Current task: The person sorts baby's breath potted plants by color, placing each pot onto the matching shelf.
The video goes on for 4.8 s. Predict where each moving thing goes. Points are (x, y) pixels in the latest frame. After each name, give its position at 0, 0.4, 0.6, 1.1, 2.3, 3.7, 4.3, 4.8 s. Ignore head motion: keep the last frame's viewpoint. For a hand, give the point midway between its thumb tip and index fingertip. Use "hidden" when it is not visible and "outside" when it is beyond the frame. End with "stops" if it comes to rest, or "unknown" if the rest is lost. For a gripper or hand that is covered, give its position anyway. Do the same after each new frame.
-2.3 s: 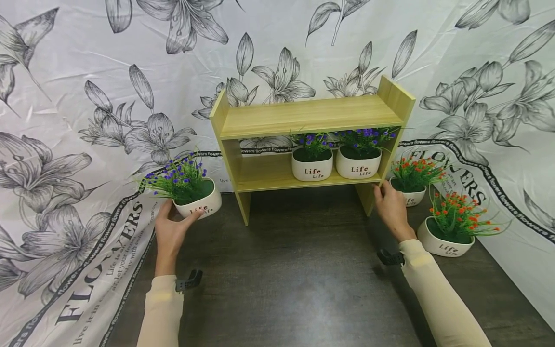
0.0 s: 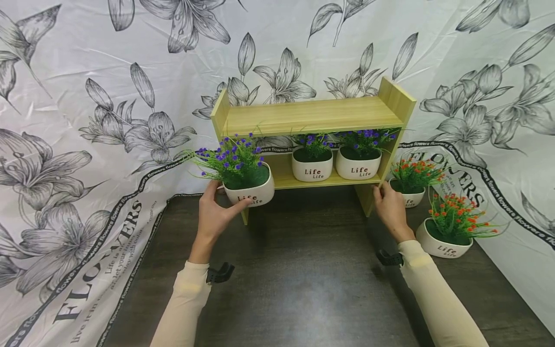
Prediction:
white pot with purple flowers: (246, 178) (256, 177) (259, 173) (264, 170) (264, 162) stops
left hand: (236, 187) (245, 186) (249, 182) (256, 176) (253, 165) (243, 174) (229, 173) (232, 173)

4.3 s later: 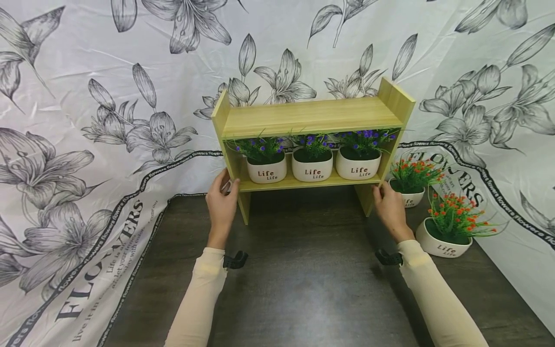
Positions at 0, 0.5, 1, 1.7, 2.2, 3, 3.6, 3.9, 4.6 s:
right hand: (375, 188) (375, 188) (373, 188) (388, 204) (402, 218) (436, 236) (468, 244) (452, 232) (443, 228)

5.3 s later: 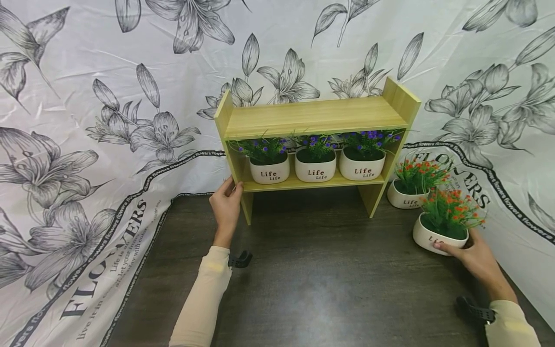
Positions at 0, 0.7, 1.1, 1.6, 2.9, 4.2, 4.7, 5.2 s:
white pot with orange flowers: (444, 227) (449, 203) (454, 177) (453, 144) (345, 89) (270, 92) stops
right hand: (446, 228) (451, 220) (458, 196) (457, 160) (351, 95) (276, 98) (278, 96) (294, 83)

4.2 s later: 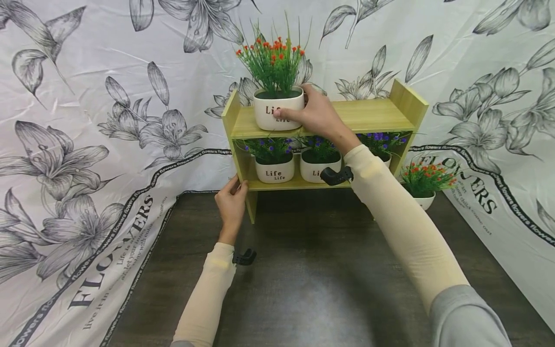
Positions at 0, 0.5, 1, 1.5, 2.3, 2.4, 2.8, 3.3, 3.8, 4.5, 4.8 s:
right hand: (284, 98) (285, 97) (302, 84) (348, 110) (414, 162) (421, 166) (441, 183) (450, 198) (444, 198) (419, 190) (415, 194)

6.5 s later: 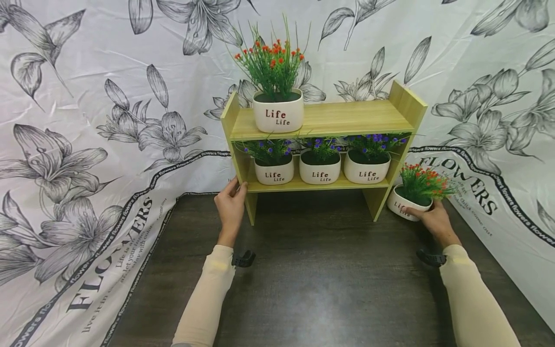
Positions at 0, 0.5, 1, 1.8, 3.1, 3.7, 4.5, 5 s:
white pot with orange flowers: (414, 197) (424, 190) (431, 182) (444, 158) (480, 107) (486, 88) (411, 81) (370, 85)
right hand: (413, 197) (421, 195) (434, 188) (445, 168) (478, 122) (483, 105) (412, 96) (379, 89)

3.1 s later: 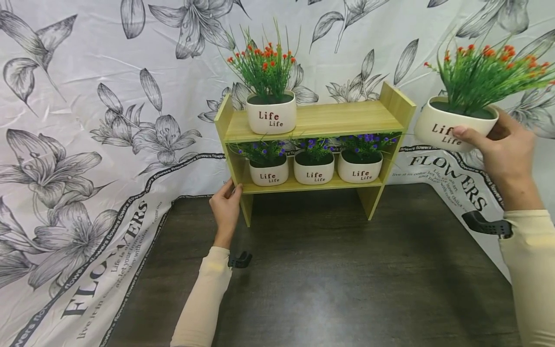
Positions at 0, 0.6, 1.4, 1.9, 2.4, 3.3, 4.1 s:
white pot with orange flowers: (464, 107) (469, 88) (398, 82) (359, 86) (345, 87) (343, 93) (343, 93)
right hand: (464, 121) (467, 104) (401, 97) (369, 90) (351, 91) stops

